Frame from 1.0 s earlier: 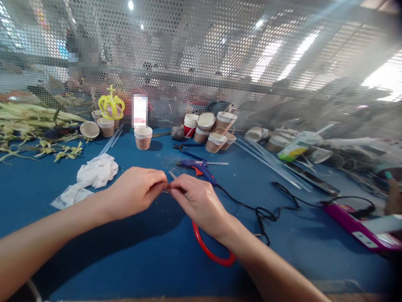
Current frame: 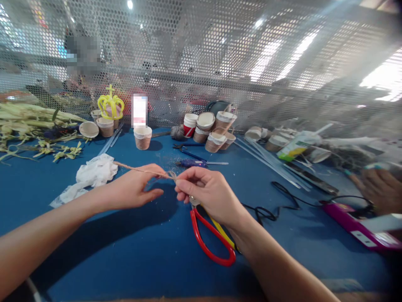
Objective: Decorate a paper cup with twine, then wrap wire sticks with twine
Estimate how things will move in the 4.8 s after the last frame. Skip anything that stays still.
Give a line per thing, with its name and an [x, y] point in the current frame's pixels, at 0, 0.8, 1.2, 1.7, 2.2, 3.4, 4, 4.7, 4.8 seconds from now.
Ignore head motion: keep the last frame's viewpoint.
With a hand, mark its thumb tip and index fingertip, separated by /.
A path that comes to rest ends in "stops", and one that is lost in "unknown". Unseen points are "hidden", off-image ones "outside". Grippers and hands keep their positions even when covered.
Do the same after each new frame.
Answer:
twine-wrapped wire stick: [148, 172] [149, 161] [150, 166] [150, 163] [169, 194] [183, 178] [184, 176] [185, 171] [185, 171]
left hand: [162, 191]/[168, 184] [169, 179]/[169, 182] [169, 179]/[167, 182] [172, 186]/[168, 190] [174, 227]/[173, 230] [174, 196]/[169, 199] [175, 192]/[170, 197] [172, 192]/[168, 196] [171, 193]/[167, 198]
right hand: [175, 182]/[178, 185] [171, 184]/[173, 185] [173, 182]/[172, 183] [176, 177]/[172, 175] [171, 195]/[168, 189] [182, 172]/[185, 176] [180, 170]/[184, 173] [170, 182]/[173, 188] [170, 183]/[172, 189]

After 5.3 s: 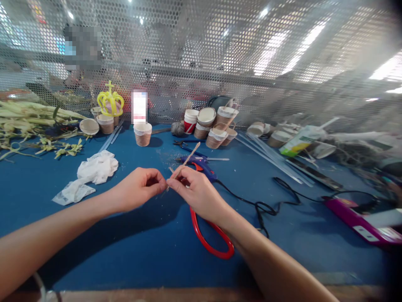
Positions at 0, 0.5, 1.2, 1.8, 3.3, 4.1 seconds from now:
twine-wrapped wire stick: [182, 167] [180, 167] [180, 168] [181, 168] [178, 166] [171, 165]
right hand: [169, 179]/[171, 186] [167, 179]/[171, 187] [166, 179]/[169, 185] [166, 177]/[172, 187] [163, 171]/[169, 183] [160, 175]/[166, 184]

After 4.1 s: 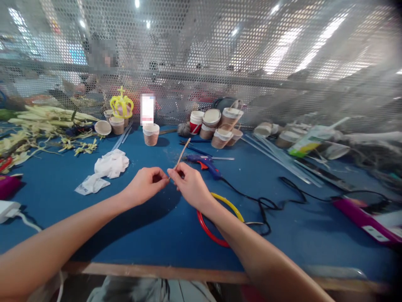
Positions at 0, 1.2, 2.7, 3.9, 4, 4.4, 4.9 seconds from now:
left hand: [169, 179]/[165, 186] [167, 183]/[165, 187] [173, 186]/[167, 191] stops
right hand: [168, 170]/[173, 178] [169, 175]/[173, 181] stops

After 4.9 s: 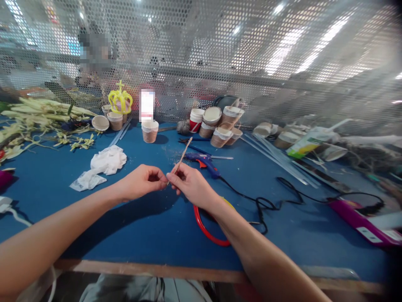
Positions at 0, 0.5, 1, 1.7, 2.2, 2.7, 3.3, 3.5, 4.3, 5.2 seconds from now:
right hand: [167, 174]/[171, 179] [165, 176]/[167, 180] [166, 175]/[170, 182] [166, 172]/[170, 179] [166, 173]/[166, 178] [166, 174]/[170, 180] [163, 175]/[168, 180] [165, 174]/[171, 179] [165, 174]/[170, 180] [169, 170]/[167, 170]

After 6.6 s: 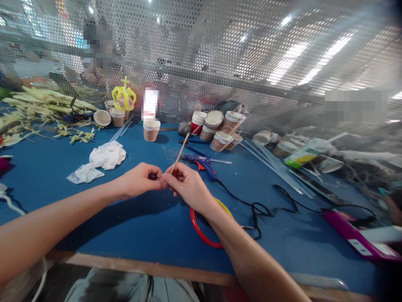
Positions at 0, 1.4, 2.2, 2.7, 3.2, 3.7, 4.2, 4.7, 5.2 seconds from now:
twine-wrapped wire stick: [176, 162] [172, 155] [154, 151] [144, 140] [141, 139] stops
blue hot glue gun: [203, 162] [203, 162] [203, 162] [205, 159] [211, 148] [203, 171] stops
left hand: [169, 184]/[163, 188] [169, 176]/[162, 182] [164, 169]/[161, 174] [158, 155]/[156, 159] stops
right hand: [163, 173]/[167, 178] [168, 170]/[169, 176] [164, 176]/[165, 181] [208, 166]/[208, 166] [202, 160]/[204, 162] [188, 178]/[188, 185] stops

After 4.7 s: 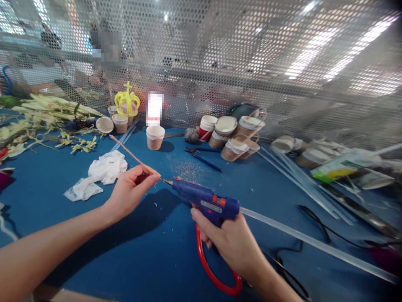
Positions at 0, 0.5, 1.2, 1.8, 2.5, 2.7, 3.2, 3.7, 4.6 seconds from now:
twine-wrapped wire stick: [136, 159] [136, 158] [135, 157] [136, 157] [135, 156] [134, 154] [143, 162] [176, 201] [189, 203]
blue hot glue gun: [209, 200] [210, 201] [211, 202] [210, 200] [215, 188] [224, 175] [209, 178] [215, 196] [215, 196]
left hand: [158, 176]/[158, 179] [157, 175]/[157, 178] [156, 173]/[156, 177] [156, 173]/[156, 178] [153, 169]/[152, 173] [153, 169]/[152, 173] [158, 179]/[157, 184] [179, 232]/[171, 236] [174, 222]/[173, 225]
right hand: [191, 210]/[192, 215] [193, 212]/[192, 217] [192, 210]/[193, 215] [191, 209]/[197, 222] [198, 203]/[201, 209] [210, 186]/[218, 196] [207, 179]/[213, 187] [170, 217]/[168, 212] [179, 214]/[180, 218]

